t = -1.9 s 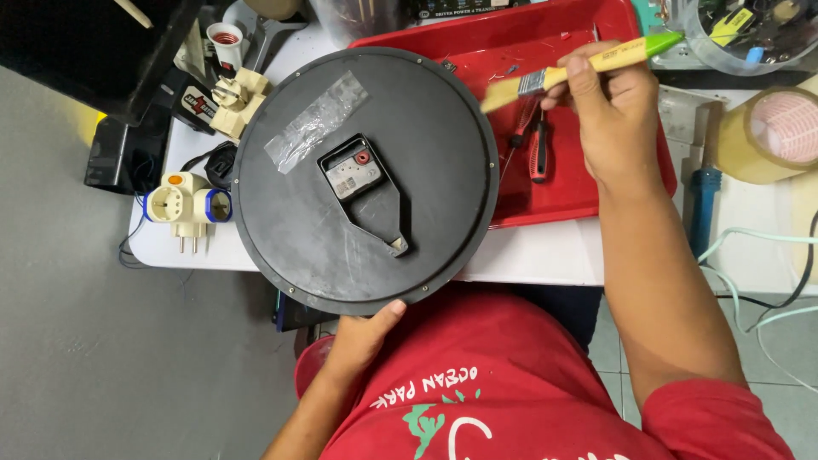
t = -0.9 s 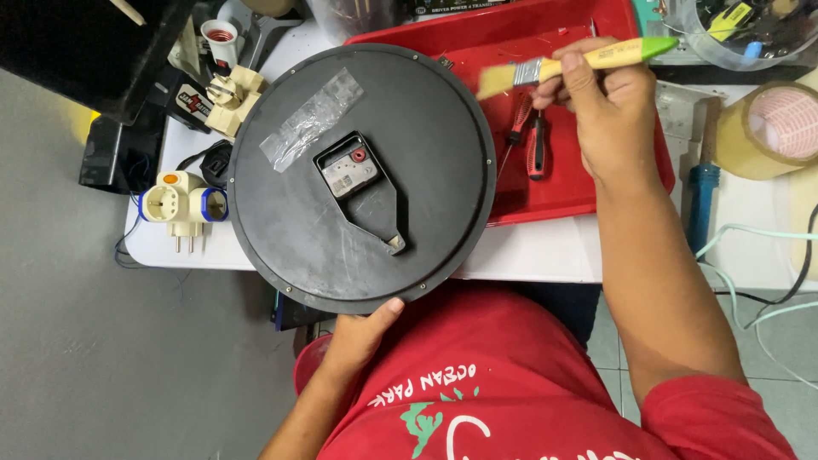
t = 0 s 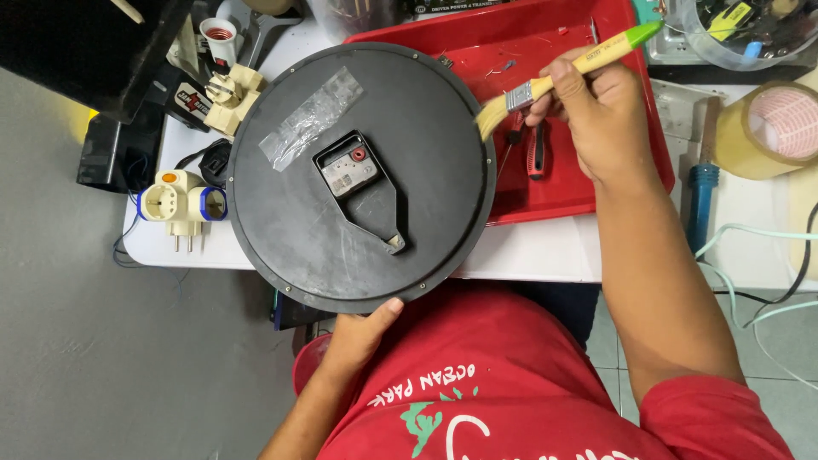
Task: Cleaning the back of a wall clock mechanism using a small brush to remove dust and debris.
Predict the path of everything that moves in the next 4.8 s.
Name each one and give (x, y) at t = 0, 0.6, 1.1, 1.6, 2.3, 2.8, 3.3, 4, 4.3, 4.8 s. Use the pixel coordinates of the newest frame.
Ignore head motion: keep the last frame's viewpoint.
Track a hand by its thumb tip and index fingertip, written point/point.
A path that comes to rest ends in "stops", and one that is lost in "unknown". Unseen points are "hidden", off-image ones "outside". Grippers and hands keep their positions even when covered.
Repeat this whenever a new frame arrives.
wooden paintbrush with green tip: (567, 75) (551, 98) (578, 63) (604, 55) (606, 53) (553, 102) (544, 99) (587, 57) (570, 86) (553, 79)
left hand: (397, 300)/(393, 272) (398, 301)/(393, 276) (389, 302)/(389, 270) (351, 290)/(365, 259) (286, 279)/(316, 247) (402, 338)/(429, 302) (417, 298)/(447, 283) stops
right hand: (555, 63)/(544, 72) (542, 78)/(529, 105) (568, 56)/(559, 48) (616, 40)/(587, 52) (598, 47)/(588, 47) (549, 90)/(532, 114) (532, 92)/(519, 105) (577, 52)/(565, 44) (568, 71)/(551, 92) (540, 77)/(535, 67)

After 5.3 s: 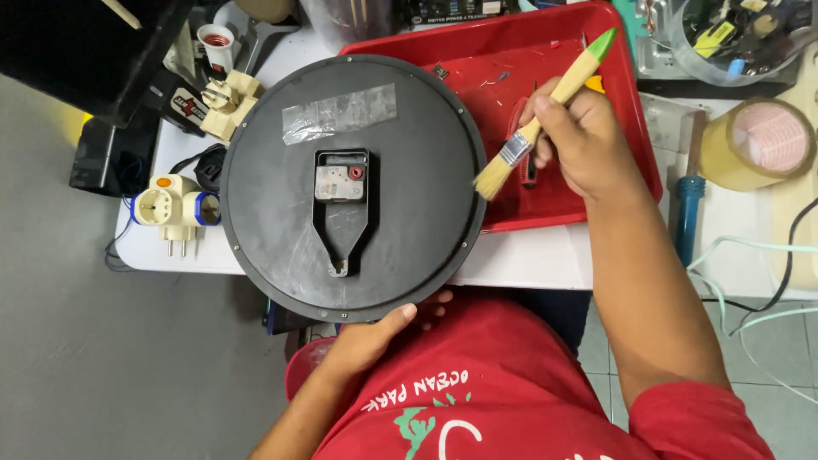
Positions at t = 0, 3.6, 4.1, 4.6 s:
wooden paintbrush with green tip: (546, 114) (581, 76) (578, 82) (546, 110)
right hand: (539, 99)/(527, 122) (584, 60)/(570, 72) (583, 64)/(565, 78) (541, 91)/(533, 111)

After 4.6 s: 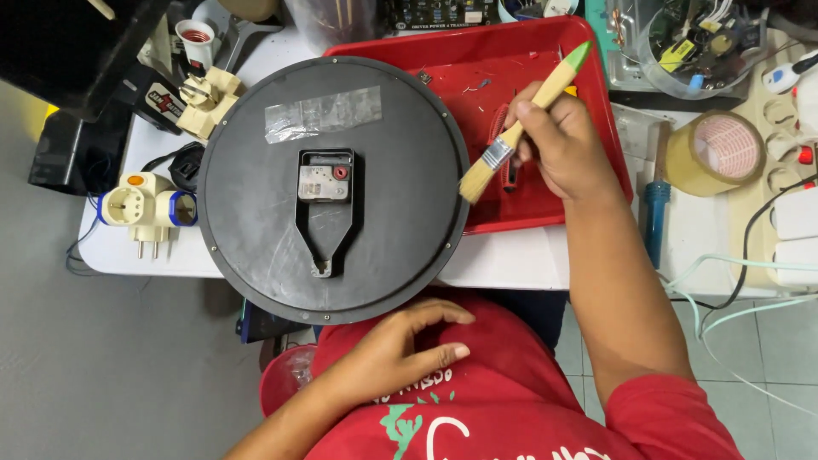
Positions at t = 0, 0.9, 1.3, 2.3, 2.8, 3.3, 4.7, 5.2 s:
wooden paintbrush with green tip: (525, 121) (548, 99) (529, 98) (564, 87) (554, 98) (499, 78) (538, 62) (514, 80)
left hand: (466, 353)/(475, 325) (451, 320)/(457, 299) (417, 302)/(447, 287) (372, 313)/(404, 296) (400, 322)/(423, 290) (404, 294)/(435, 277) (406, 294)/(437, 275) (406, 295)/(439, 283)
right hand: (520, 103)/(513, 122) (548, 80)/(528, 100) (518, 91)/(506, 97) (560, 75)/(542, 80) (556, 81)/(541, 100) (493, 65)/(482, 84) (537, 50)/(523, 60) (500, 69)/(492, 80)

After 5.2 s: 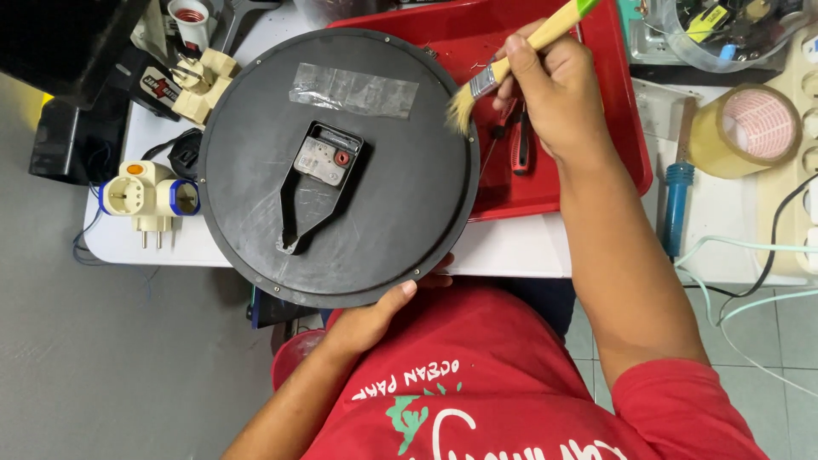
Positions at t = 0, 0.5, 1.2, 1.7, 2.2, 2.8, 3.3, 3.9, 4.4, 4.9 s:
wooden paintbrush with green tip: (527, 51) (549, 44) (528, 50) (548, 47) (529, 46) (521, 64) (542, 55) (548, 41) (562, 36) (556, 45)
left hand: (412, 282)/(446, 270) (412, 283)/(446, 265) (412, 283)/(446, 268) (412, 283)/(444, 261) (412, 282)/(443, 259) (412, 282)/(444, 261) (412, 283)/(446, 263) (407, 287)/(443, 271) (361, 297)/(396, 290) (415, 307)/(436, 271)
right hand: (512, 39)/(503, 52) (548, 25)/(531, 43) (511, 38)/(502, 50) (545, 27)/(526, 46) (514, 36)/(502, 49) (505, 47)/(495, 69) (537, 29)/(524, 56) (535, 24)/(526, 38) (571, 13)/(543, 34) (570, 15)/(544, 42)

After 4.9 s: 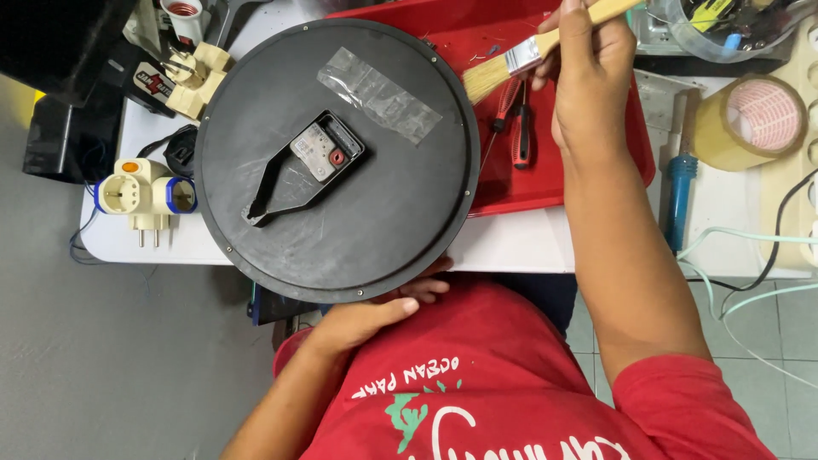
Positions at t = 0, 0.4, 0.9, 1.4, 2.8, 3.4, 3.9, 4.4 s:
wooden paintbrush with green tip: (559, 34) (525, 72) (528, 47) (552, 29) (544, 22) (512, 47) (547, 19) (511, 52)
left hand: (415, 304)/(437, 267) (422, 279)/(451, 267) stops
right hand: (573, 3)/(546, 31) (515, 39)/(509, 78) (513, 28)/(505, 44) (536, 14)/(523, 28) (545, 12)/(524, 22) (506, 33)/(495, 46) (529, 19)/(516, 20) (505, 36)/(503, 49)

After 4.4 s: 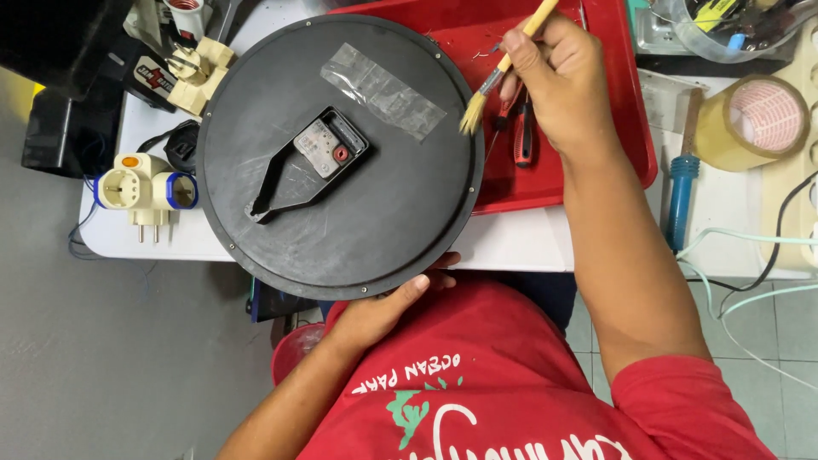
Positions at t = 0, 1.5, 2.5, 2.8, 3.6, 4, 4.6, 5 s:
wooden paintbrush with green tip: (515, 50) (537, 56) (552, 59) (558, 35) (569, 36) (540, 70) (540, 52) (565, 30)
left hand: (425, 278)/(452, 261) (423, 278)/(450, 257) (394, 282)/(427, 277) (384, 286)/(418, 285) (348, 289)/(370, 270) (376, 310)/(405, 283) (416, 276)/(453, 261) (411, 271)/(450, 254)
right hand: (509, 34)/(507, 47) (534, 20)/(515, 61) (562, 8)/(531, 69) (557, 8)/(528, 42) (582, 3)/(545, 42) (541, 27)/(526, 68) (539, 15)/(530, 41) (576, 2)/(548, 28)

